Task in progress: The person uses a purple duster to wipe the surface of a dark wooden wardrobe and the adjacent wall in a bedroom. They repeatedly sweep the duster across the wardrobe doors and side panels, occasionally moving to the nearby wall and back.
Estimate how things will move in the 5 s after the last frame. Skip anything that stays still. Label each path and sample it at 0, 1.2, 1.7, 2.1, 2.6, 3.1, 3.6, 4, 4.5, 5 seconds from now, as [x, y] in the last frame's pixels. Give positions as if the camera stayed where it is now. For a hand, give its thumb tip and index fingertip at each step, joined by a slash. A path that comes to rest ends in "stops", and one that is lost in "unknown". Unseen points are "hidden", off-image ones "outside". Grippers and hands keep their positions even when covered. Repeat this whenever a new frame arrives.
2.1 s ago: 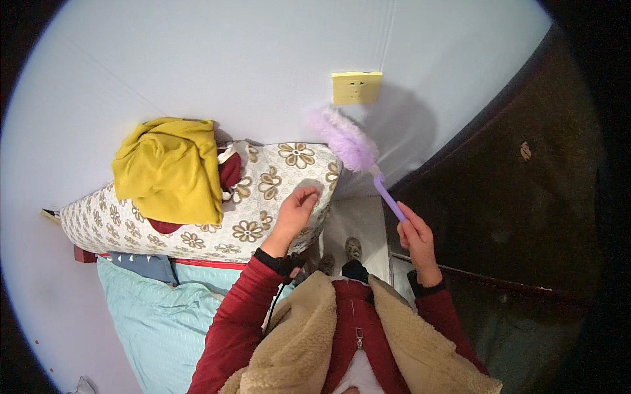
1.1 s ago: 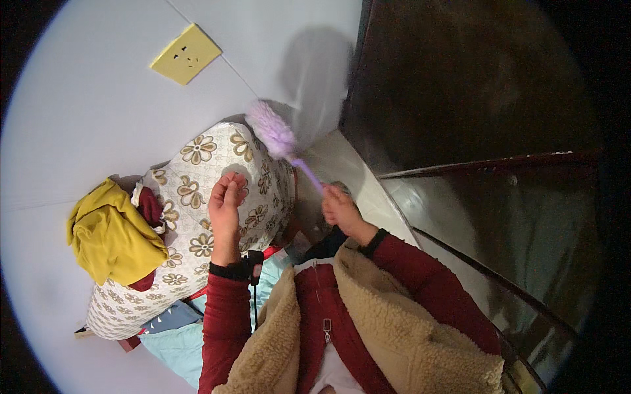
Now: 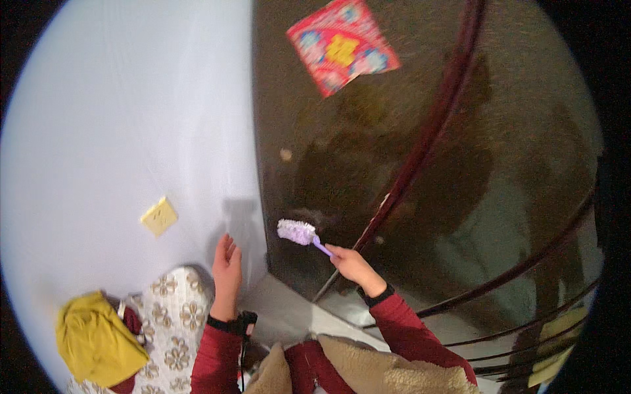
purple fluffy duster: [303, 233] [506, 101] [474, 115] [368, 202] [469, 186] [536, 217] [421, 257] [409, 228] [532, 246] [430, 288]
left hand: [235, 249]/[225, 234] [428, 159]/[425, 119] [358, 169]/[343, 137] [335, 173]/[329, 146] [397, 204]/[400, 170] [389, 187]/[384, 159] [405, 208]/[410, 180] [404, 213]/[395, 178] [431, 234]/[430, 203] [444, 243]/[445, 213]
right hand: [330, 258]/[326, 242] [503, 210]/[521, 179] [457, 216]/[479, 190] [415, 267]/[413, 240] [459, 273]/[479, 249] [485, 274]/[512, 263] [449, 303]/[446, 281] [424, 296]/[426, 273] [506, 311]/[515, 295] [456, 320]/[456, 307]

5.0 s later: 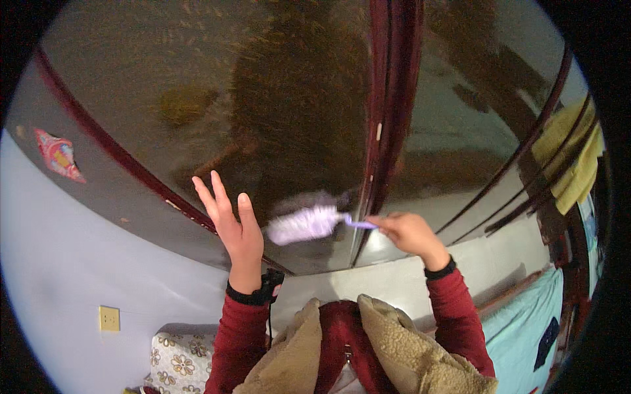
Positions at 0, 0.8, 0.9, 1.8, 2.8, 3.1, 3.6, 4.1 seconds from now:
purple fluffy duster: [317, 222] hidden hidden hidden hidden hidden hidden [434, 211]
left hand: [242, 195]/[214, 170] [163, 128]/[130, 112] [167, 130]/[132, 112] [144, 156]/[114, 134] [471, 100]/[473, 43] [465, 100]/[460, 53] [436, 91]/[390, 33] [413, 127]/[389, 77]

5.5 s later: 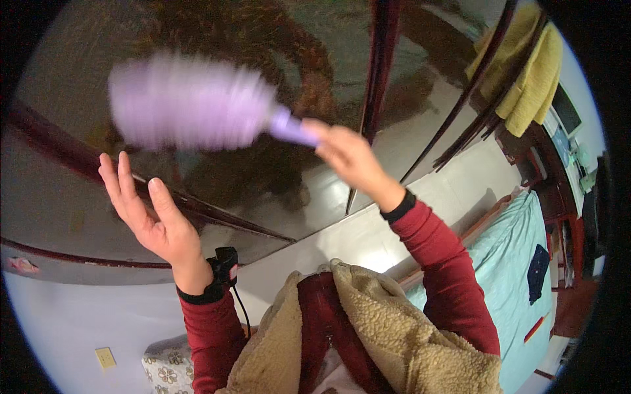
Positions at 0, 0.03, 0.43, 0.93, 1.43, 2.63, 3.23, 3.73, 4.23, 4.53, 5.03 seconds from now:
purple fluffy duster: [222, 106] [220, 158] [304, 188] [284, 109] hidden hidden hidden hidden hidden [382, 138] hidden
left hand: [150, 177]/[124, 151] [149, 181]/[123, 155] [154, 195]/[129, 169] [200, 158]/[155, 126] [136, 108]/[99, 73] [409, 31]/outside [384, 20]/outside [409, 18]/outside [369, 13]/outside [348, 53]/[316, 17] [417, 50]/[404, 3]
right hand: [332, 145]/[324, 120] [325, 166]/[311, 147] [374, 164]/[362, 157] [389, 124]/[376, 97] outside unknown

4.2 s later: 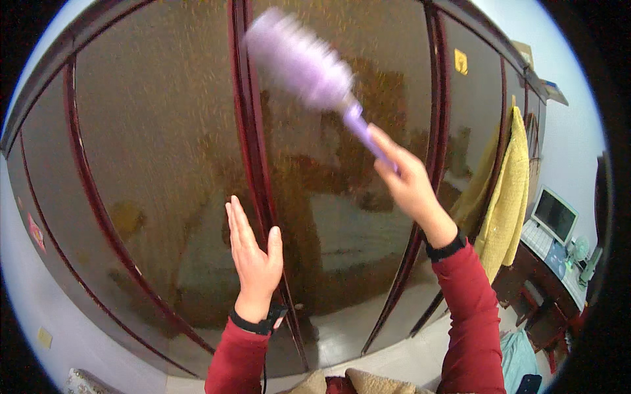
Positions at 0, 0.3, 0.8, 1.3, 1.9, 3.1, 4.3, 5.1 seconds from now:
purple fluffy duster: [318, 78] [310, 312] [445, 122] [377, 204] [343, 257] [402, 265] [335, 308] [322, 337]
left hand: [272, 231]/[236, 203] [257, 256]/[237, 233] [307, 255]/[290, 223] [303, 260]/[279, 229] [301, 278]/[290, 248] [315, 312]/[319, 301] [301, 350]/[298, 343] [304, 353]/[305, 351]
right hand: [378, 168]/[370, 133] [372, 310]/[350, 304] [432, 193]/[438, 174] [382, 272]/[385, 254] [376, 297]/[376, 288] [371, 309]/[371, 310] [389, 305]/[389, 301] [366, 336]/[367, 333]

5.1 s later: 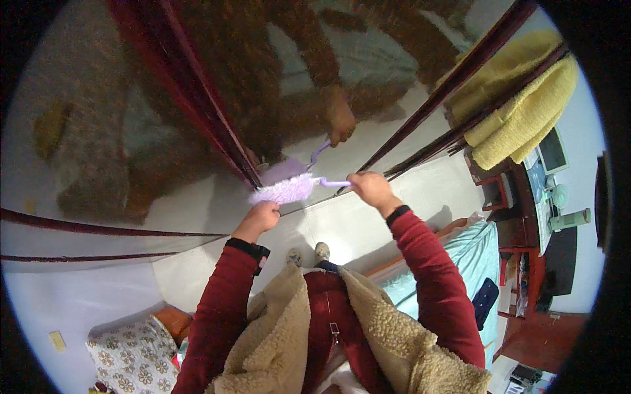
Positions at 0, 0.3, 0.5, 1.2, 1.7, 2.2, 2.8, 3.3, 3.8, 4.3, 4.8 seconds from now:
purple fluffy duster: [296, 187] [312, 197] [343, 155] [362, 177] [373, 54] [402, 7] hidden hidden hidden outside [356, 68]
left hand: [276, 211]/[276, 206] [272, 213]/[272, 205] [290, 207]/[288, 199] [307, 195]/[297, 183] [460, 204]/[463, 180] [552, 301]/[553, 274] [367, 137]/[320, 56] [230, 71]/[134, 45] [230, 95]/[143, 80] [362, 71]/[332, 7] [351, 86]/[312, 35]
right hand: [351, 188]/[351, 183] [350, 191]/[349, 192] [403, 150]/[402, 143] [387, 177]/[387, 175] [419, 123]/[415, 105] [424, 99]/[423, 76] [485, 52]/[491, 25] unknown

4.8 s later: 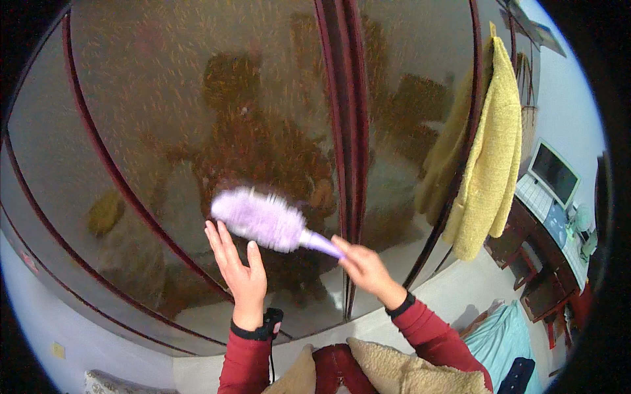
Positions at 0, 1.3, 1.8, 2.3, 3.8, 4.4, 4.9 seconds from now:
purple fluffy duster: [275, 226] [238, 219] [334, 289] [318, 255] [275, 254] [310, 44] outside
left hand: [250, 244]/[219, 222] [198, 272]/[174, 261] [234, 273]/[236, 265] [259, 263]/[260, 254] [230, 259]/[203, 239] [293, 188]/[269, 153] [389, 146]/[380, 107]
right hand: [342, 260]/[335, 236] [321, 250]/[310, 230] [368, 273]/[361, 272] [369, 261]/[363, 250] [340, 267]/[330, 252] [379, 136]/[378, 97] [468, 48]/[471, 31]

